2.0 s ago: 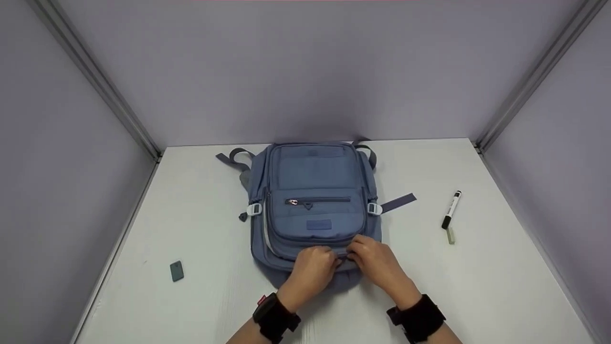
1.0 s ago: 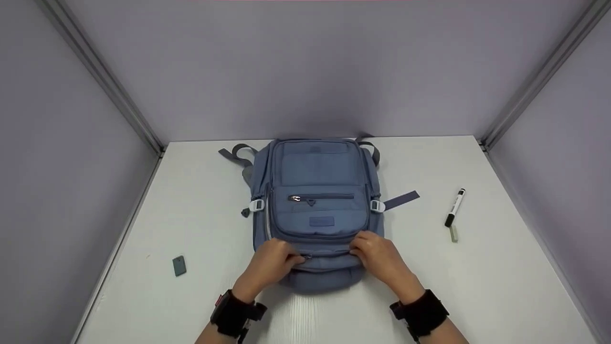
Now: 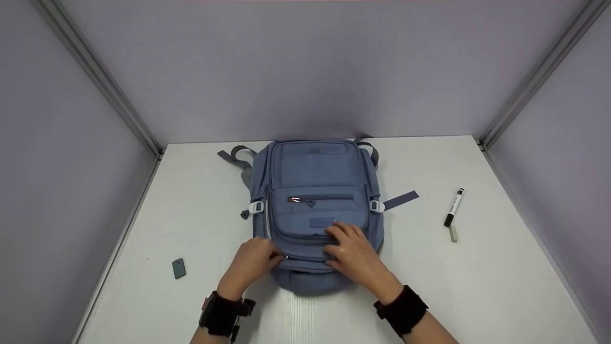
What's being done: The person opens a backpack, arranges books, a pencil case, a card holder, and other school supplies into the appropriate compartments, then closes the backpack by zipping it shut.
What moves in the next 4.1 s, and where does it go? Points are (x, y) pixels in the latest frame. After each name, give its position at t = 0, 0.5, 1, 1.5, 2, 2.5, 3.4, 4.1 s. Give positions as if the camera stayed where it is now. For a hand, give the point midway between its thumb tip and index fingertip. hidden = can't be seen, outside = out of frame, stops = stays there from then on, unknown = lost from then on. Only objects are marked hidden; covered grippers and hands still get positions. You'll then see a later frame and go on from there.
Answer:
left hand: (277, 261) (269, 261) (255, 248) (254, 227) (255, 217) (255, 211) (255, 193) (262, 181)

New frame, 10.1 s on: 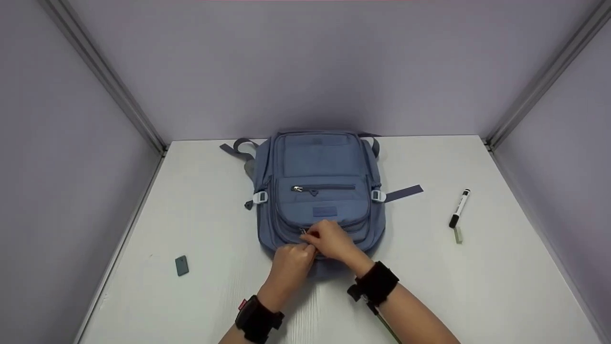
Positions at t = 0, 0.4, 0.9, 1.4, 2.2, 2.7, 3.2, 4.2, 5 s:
left hand: (310, 253) (293, 227) (293, 225) (292, 226) (304, 227) (301, 228) stops
right hand: (304, 240) (307, 237) (312, 238) (333, 238) (344, 235) (363, 229) (374, 219) (375, 186) (374, 187)

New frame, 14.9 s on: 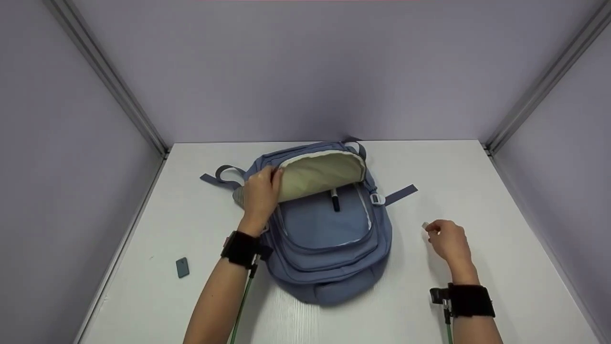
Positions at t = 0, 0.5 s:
pale green eraser: (427, 226) (404, 217)
right hand: (427, 232) (407, 216)

